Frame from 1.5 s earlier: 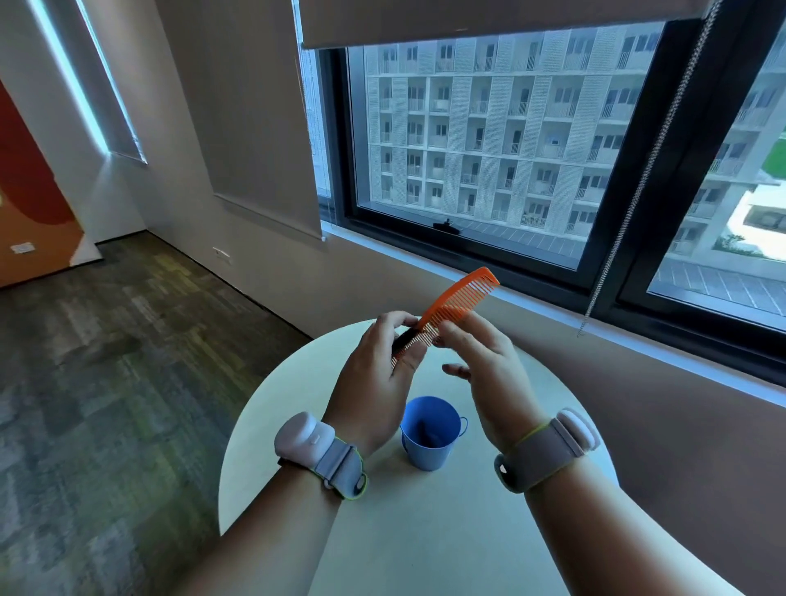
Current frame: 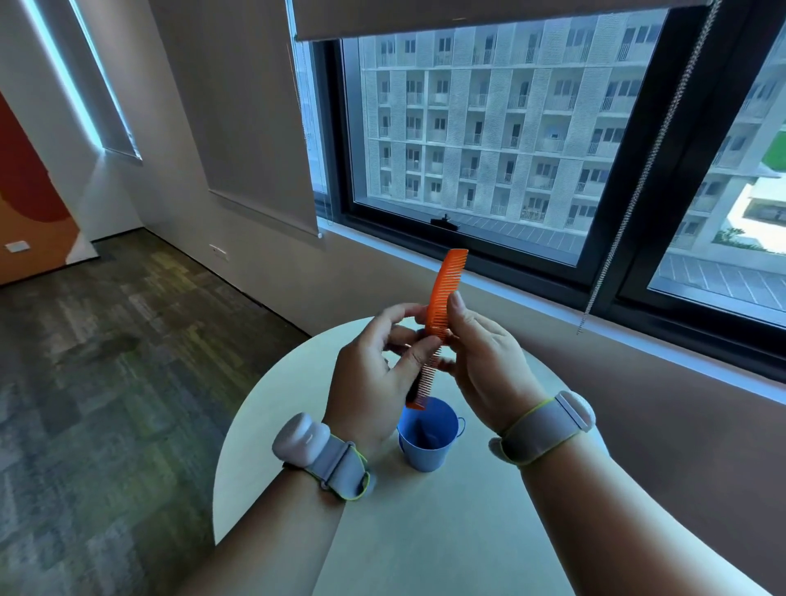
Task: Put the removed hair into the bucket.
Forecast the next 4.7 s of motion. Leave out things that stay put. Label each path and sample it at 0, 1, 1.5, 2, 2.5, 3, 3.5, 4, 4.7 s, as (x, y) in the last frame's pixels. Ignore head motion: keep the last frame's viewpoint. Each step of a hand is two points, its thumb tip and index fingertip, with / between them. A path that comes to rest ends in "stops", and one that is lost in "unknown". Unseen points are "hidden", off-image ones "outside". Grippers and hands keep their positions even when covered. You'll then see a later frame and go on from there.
orange plastic comb: (436, 328) (435, 336) (437, 342) (437, 346) (429, 354) (423, 352) (425, 360) (436, 364) (427, 371)
clump of dark hair: (415, 386) (447, 378) (447, 384) (453, 385) (441, 394) (433, 392) (440, 399) (454, 402) (441, 412)
left hand: (432, 334)/(430, 311) (425, 338)/(439, 344) (434, 354)/(444, 361) (426, 359)/(433, 362) (428, 368)/(443, 357) (424, 369)/(404, 358) (422, 368)/(431, 367) (422, 379)/(421, 367) (421, 378)/(423, 384)
right hand: (451, 292)/(416, 314) (435, 303)/(415, 331) (435, 314)/(415, 332) (440, 319)/(425, 331) (430, 328)/(426, 341) (427, 327)/(425, 343) (428, 333)/(424, 349) (434, 330)/(434, 347) (427, 348)/(429, 364)

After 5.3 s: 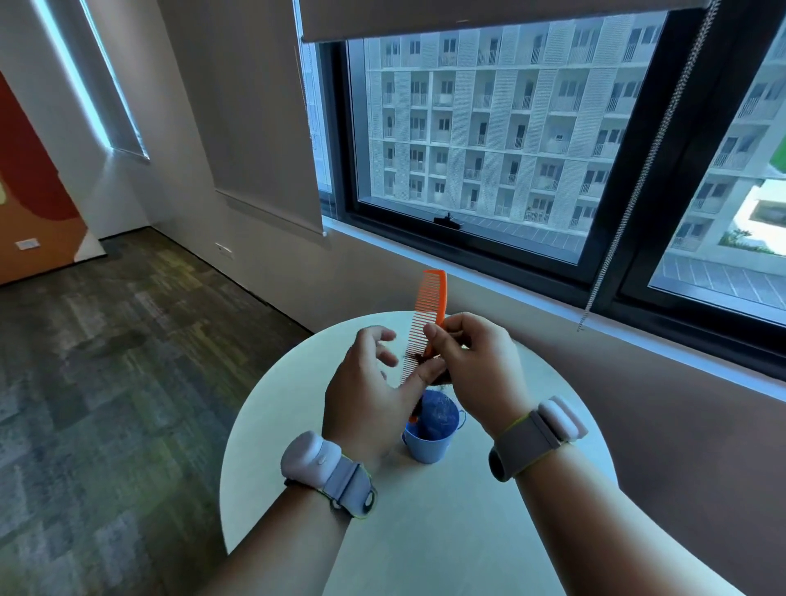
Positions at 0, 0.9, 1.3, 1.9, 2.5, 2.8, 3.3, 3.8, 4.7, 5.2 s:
orange plastic comb: (422, 340) (405, 327) (418, 340) (414, 354) (418, 360) (417, 354) (418, 369) (411, 362) (421, 368) (421, 362)
clump of dark hair: (426, 364) (416, 344) (391, 355) (400, 358) (399, 362) (401, 362) (401, 373) (388, 366) (396, 370) (397, 364)
left hand: (441, 360)/(400, 338) (404, 335)/(416, 333) (405, 355)/(404, 352) (398, 362)/(402, 354) (406, 367)/(406, 351) (426, 360)/(413, 339) (428, 381)/(404, 350) (409, 378)/(387, 347) (416, 376)/(403, 354) (410, 372)/(398, 354)
right hand: (428, 326)/(430, 337) (415, 340)/(417, 347) (434, 330)/(433, 334) (429, 342)/(426, 347) (446, 347)/(442, 352) (433, 341)/(425, 340) (432, 348)/(427, 347) (432, 354)/(424, 343) (437, 349)/(434, 352) (413, 360)/(411, 351)

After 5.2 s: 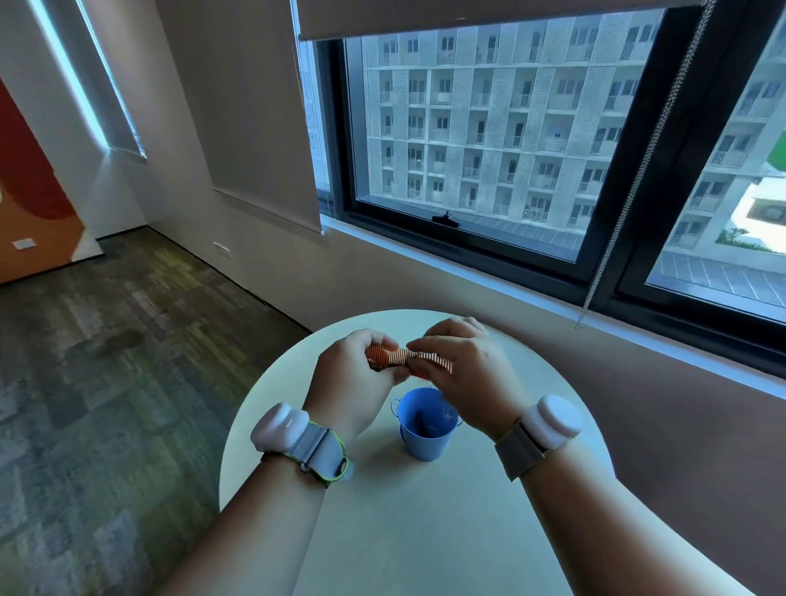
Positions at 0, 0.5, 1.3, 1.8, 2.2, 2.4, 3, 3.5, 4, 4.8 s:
orange plastic comb: (420, 360) (417, 369) (426, 374) (398, 339) (403, 345) (408, 340) (417, 324) (409, 302) (420, 314) (390, 309)
clump of dark hair: (395, 362) (409, 368) (419, 366) (395, 338) (401, 338) (386, 335) (384, 334) (377, 319) (385, 331) (376, 331)
left hand: (409, 370)/(397, 352) (415, 376)/(410, 358) (421, 367)/(414, 366) (377, 347)/(381, 345) (408, 358)/(393, 351) (390, 343)/(386, 326) (391, 329)/(396, 326) (373, 318)/(381, 320) (397, 332)/(393, 339) (387, 324)/(391, 314)
right hand: (412, 358)/(410, 349) (437, 367)/(423, 360) (431, 339)/(422, 339) (404, 345)/(404, 324) (416, 346)/(414, 343) (418, 341)/(417, 341) (415, 327)/(411, 323) (405, 334)/(431, 323) (402, 345)/(405, 338) (427, 341)/(407, 342)

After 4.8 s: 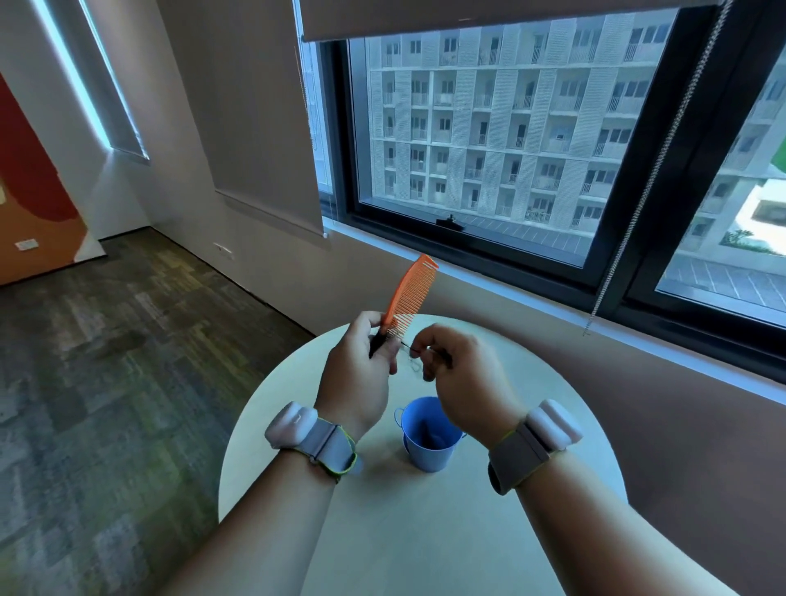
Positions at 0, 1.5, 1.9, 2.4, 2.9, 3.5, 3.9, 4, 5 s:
orange plastic comb: (397, 320) (418, 323) (426, 327) (433, 305) (417, 318) (412, 324) (432, 322) (441, 322) (446, 337)
clump of dark hair: (382, 343) (416, 351) (414, 348) (428, 336) (438, 361) (442, 364) (443, 366) (436, 365) (450, 383)
left hand: (394, 335)/(398, 325) (405, 364)/(430, 348) (402, 338)/(414, 354) (410, 336)/(419, 332) (404, 342)/(427, 335) (421, 345)/(422, 352) (430, 344)/(420, 345) (427, 342)/(416, 343) (437, 347)/(444, 345)
right hand: (435, 353)/(415, 355) (413, 351)/(411, 345) (431, 342)/(431, 347) (432, 346)/(421, 327) (433, 331)/(424, 334) (432, 314)/(415, 314) (433, 311)/(409, 327) (442, 309)/(415, 326) (450, 295)/(445, 316)

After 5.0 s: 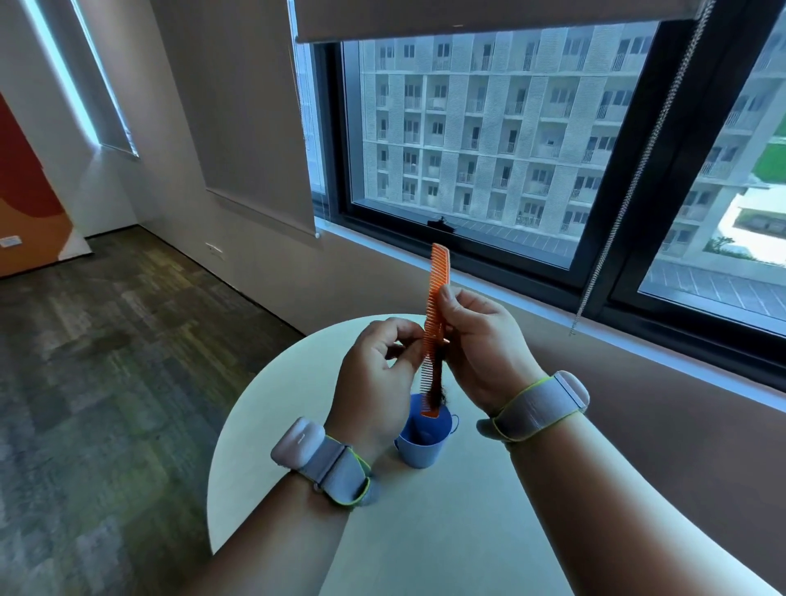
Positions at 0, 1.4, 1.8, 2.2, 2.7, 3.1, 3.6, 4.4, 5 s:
orange plastic comb: (435, 331) (429, 342) (425, 332) (405, 350) (415, 346) (416, 374) (420, 364) (435, 357) (434, 358)
clump of dark hair: (437, 375) (440, 384) (416, 374) (397, 399) (407, 393) (401, 394) (405, 391) (415, 372) (416, 379)
left hand: (425, 341)/(433, 339) (432, 346)/(426, 353) (399, 328)/(407, 342) (395, 330)/(404, 339) (421, 352)/(390, 353) (410, 396)/(404, 384) (393, 368)/(395, 370) (430, 369)/(421, 365) (414, 372)/(415, 366)
right hand: (439, 291)/(433, 311) (424, 302)/(420, 314) (444, 297)/(434, 310) (422, 311)/(412, 323) (424, 317)/(423, 328) (430, 360)/(430, 360) (431, 359)/(423, 353) (453, 349)/(443, 348) (449, 348)/(438, 351)

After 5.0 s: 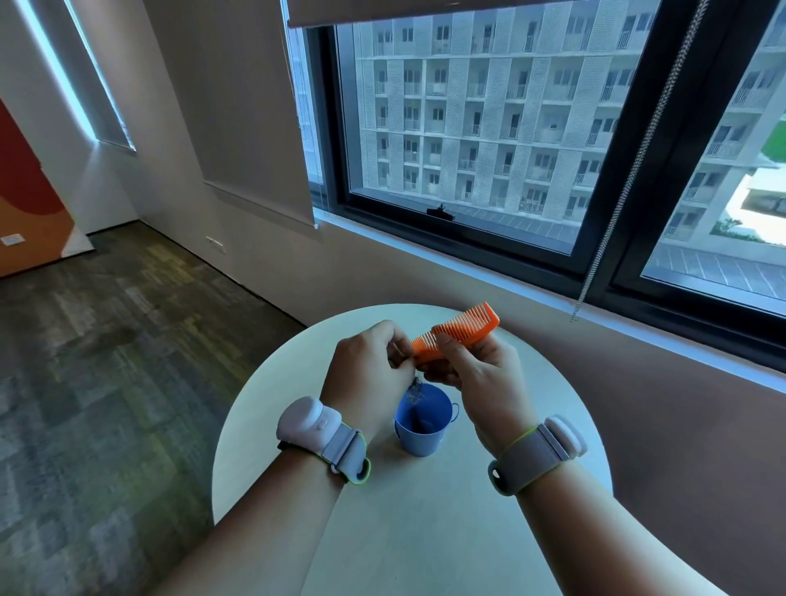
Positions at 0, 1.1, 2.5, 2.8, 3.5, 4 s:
orange plastic comb: (427, 347) (353, 333) (287, 324) (297, 328) (298, 328) (304, 327)
clump of dark hair: (410, 369) (346, 378) (296, 363) (307, 367) (309, 367) (315, 364)
left hand: (408, 362)/(408, 356) (349, 355)/(336, 356) (284, 331)/(271, 336) (294, 336)/(283, 339) (299, 328)/(270, 303) (307, 326)/(290, 313)
right hand: (443, 336)/(432, 339) (355, 327)/(350, 330) (294, 318)/(308, 315) (304, 322)/(317, 316) (308, 324)/(317, 317) (311, 323)/(322, 311)

